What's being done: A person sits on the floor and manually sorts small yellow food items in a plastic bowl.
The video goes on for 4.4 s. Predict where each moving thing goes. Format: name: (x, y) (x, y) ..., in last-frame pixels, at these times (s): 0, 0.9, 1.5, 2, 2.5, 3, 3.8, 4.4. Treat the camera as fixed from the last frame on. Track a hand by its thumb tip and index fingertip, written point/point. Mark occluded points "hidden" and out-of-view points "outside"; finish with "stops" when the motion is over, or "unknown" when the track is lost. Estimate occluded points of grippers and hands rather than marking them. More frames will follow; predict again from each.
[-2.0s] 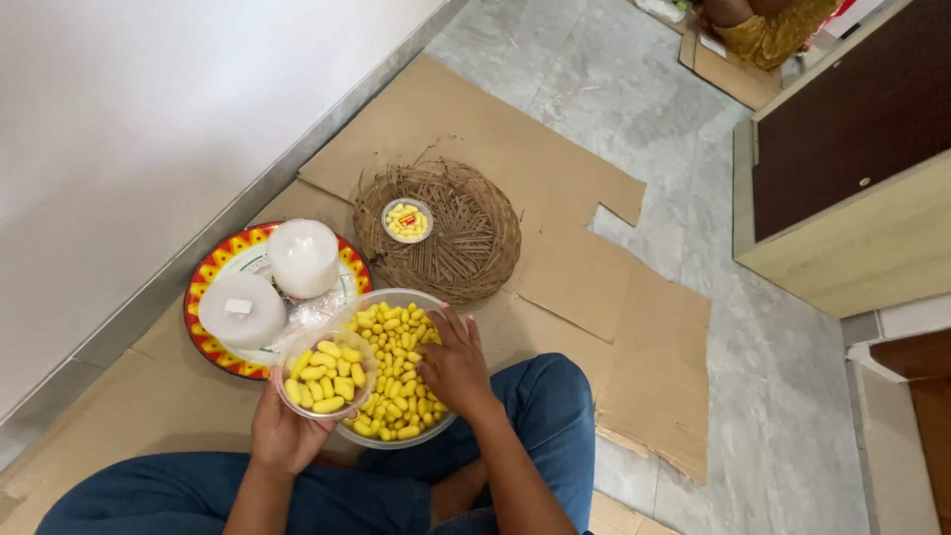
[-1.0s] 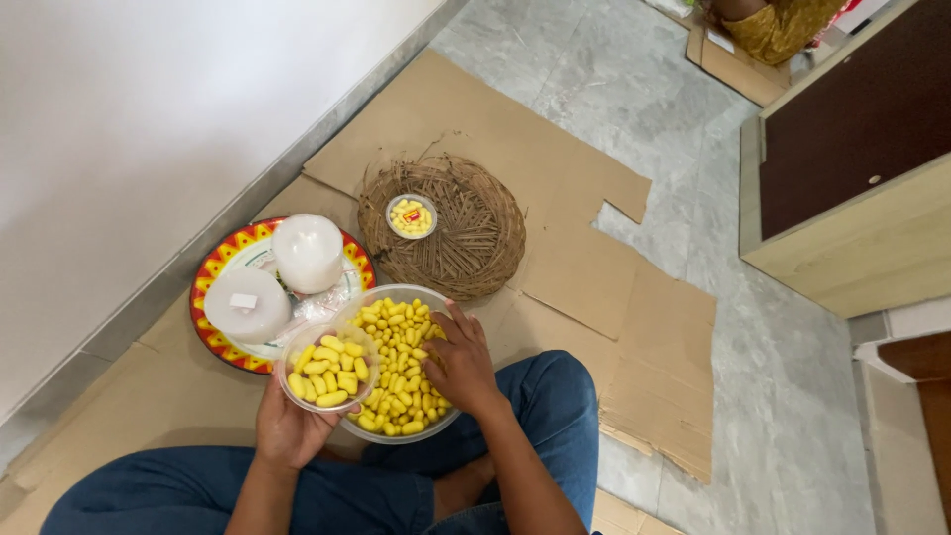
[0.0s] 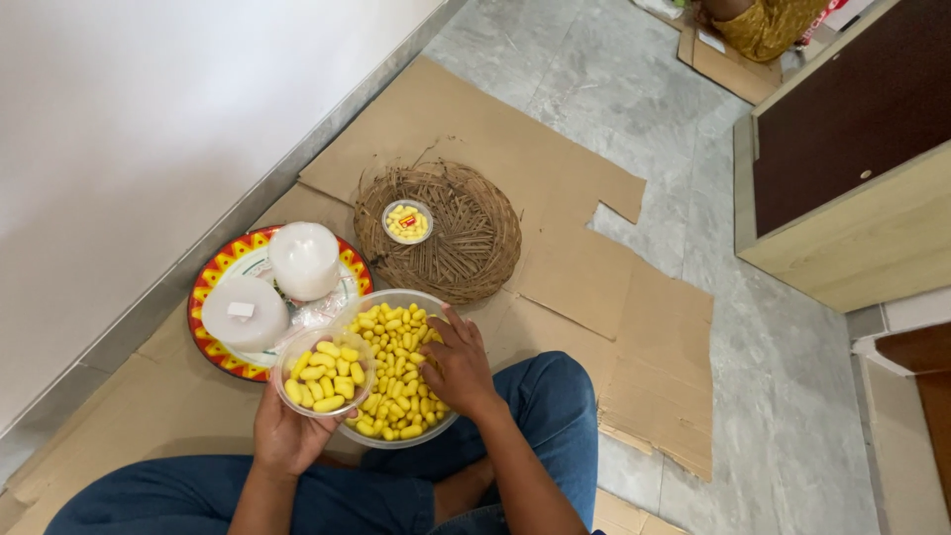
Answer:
small clear plastic tub of yellow pieces: (325, 373) (323, 377) (323, 377) (337, 376) (351, 374) stops
left hand: (274, 366)/(322, 343) (276, 367)/(324, 341) (276, 368)/(321, 342) (279, 372)/(328, 346) (288, 364)/(344, 345) stops
right hand: (424, 365)/(424, 355) (425, 366)/(426, 353) (426, 364)/(425, 354) (408, 347)/(406, 333) (358, 355)/(356, 342) (362, 381)/(358, 371) (360, 383)/(360, 373) (355, 392)/(361, 368)

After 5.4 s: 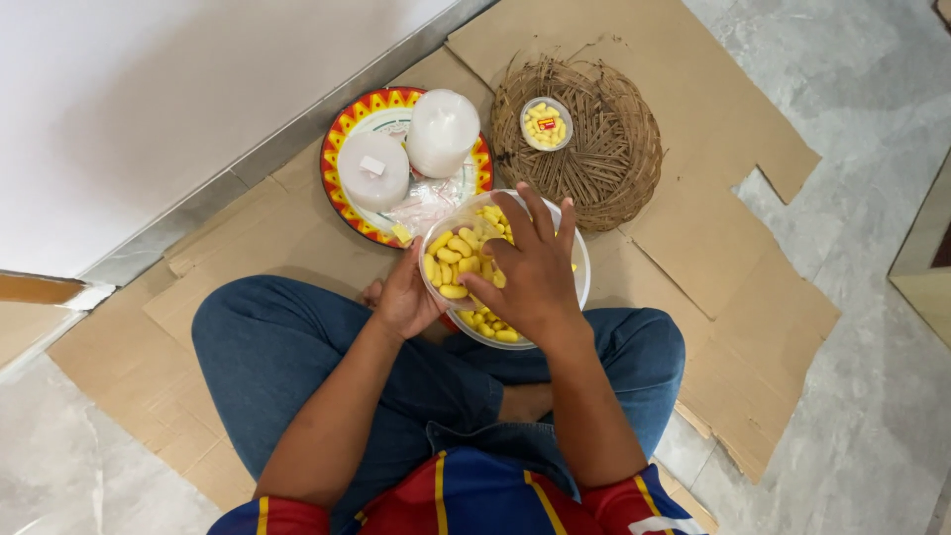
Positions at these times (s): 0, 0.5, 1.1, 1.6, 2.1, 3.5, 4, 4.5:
small clear plastic tub of yellow pieces: (462, 263) (464, 264) (461, 266) (453, 263) (441, 261) (458, 258) stops
right hand: (462, 277)/(488, 256) (461, 278)/(483, 261) (467, 275)/(483, 259) (515, 254)/(527, 237) (560, 277)/(556, 263) (481, 272)/(487, 259) (465, 243)/(466, 229) (500, 252)/(504, 241)

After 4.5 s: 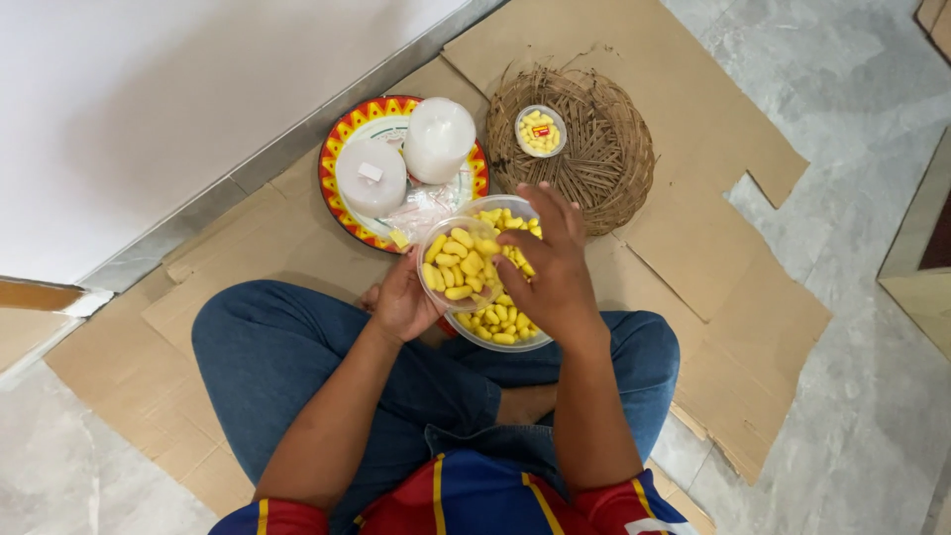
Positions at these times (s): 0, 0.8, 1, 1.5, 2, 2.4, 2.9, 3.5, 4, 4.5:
right hand: (495, 255)/(499, 244) (452, 276)/(457, 270) (454, 276)/(459, 270) (446, 275)/(451, 267) (522, 265)/(522, 248) (556, 273)/(551, 260) (545, 277)/(537, 269) (516, 276)/(515, 265) (485, 272)/(483, 246) (480, 279)/(486, 247)

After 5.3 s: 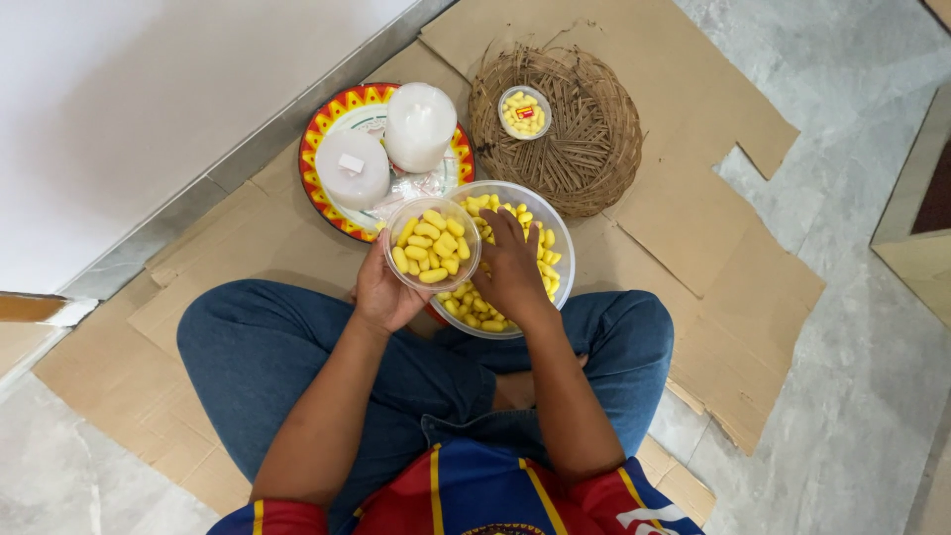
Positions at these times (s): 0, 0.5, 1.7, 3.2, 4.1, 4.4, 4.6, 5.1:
small clear plastic tub of yellow pieces: (432, 245) (436, 245) (445, 260) (446, 260) (430, 248) (429, 248) stops
left hand: (377, 226)/(430, 218) (381, 228)/(434, 216) (393, 226)/(446, 227) (393, 226)/(446, 233) (377, 229)/(428, 215) (376, 226)/(430, 217) (376, 224)/(433, 220) (371, 228)/(424, 217)
right hand: (468, 269)/(470, 250) (472, 269)/(481, 252) (443, 242)/(446, 231) (450, 243)/(422, 237) (546, 253)/(547, 231) (524, 269)/(517, 250) (534, 268)/(520, 251) (538, 271)/(522, 257)

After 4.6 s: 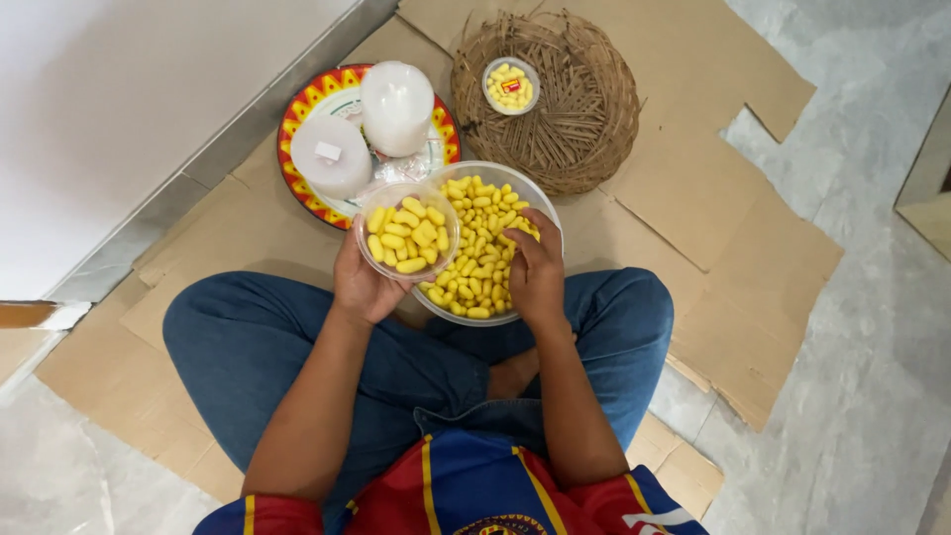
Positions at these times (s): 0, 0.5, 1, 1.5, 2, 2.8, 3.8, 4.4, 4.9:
small clear plastic tub of yellow pieces: (407, 232) (401, 230) (405, 233) (423, 233) (433, 233) stops
left hand: (349, 211)/(410, 203) (345, 215)/(401, 201) (348, 216)/(410, 201) (370, 219)/(427, 202) (380, 219)/(434, 202) (379, 217)/(433, 201) (385, 217)/(439, 207) stops
right hand: (519, 247)/(503, 231) (523, 250)/(505, 237) (478, 274)/(481, 263) (471, 282)/(473, 269) (498, 264)/(502, 261) (512, 253)/(518, 247) (433, 209)/(439, 202) (446, 207)/(433, 204) (442, 246)/(434, 238)

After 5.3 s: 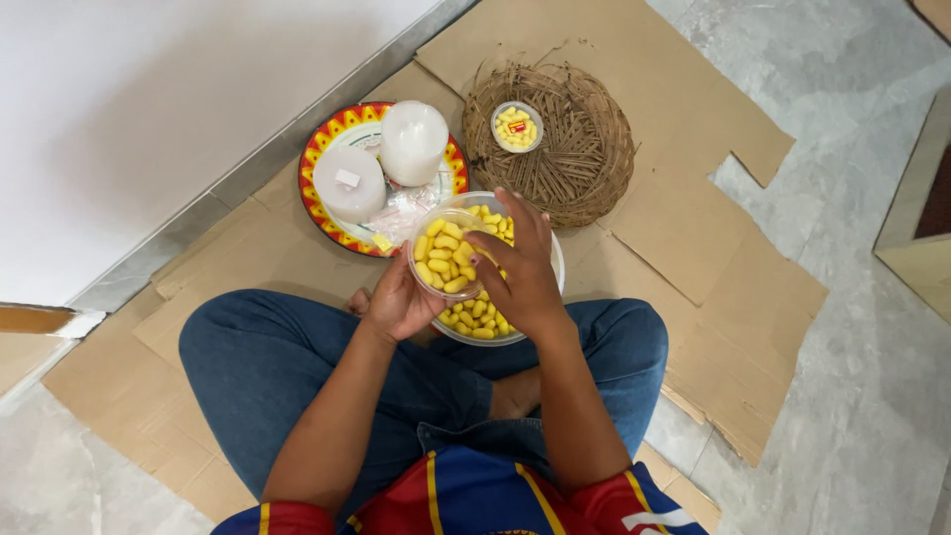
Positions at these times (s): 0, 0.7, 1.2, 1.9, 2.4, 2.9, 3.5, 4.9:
right hand: (473, 256)/(464, 239) (462, 248)/(454, 231) (463, 267)/(450, 254) (463, 255)/(455, 230) (458, 249)/(447, 229) (452, 263)/(437, 245) (451, 302)/(432, 287) (508, 275)/(506, 237)

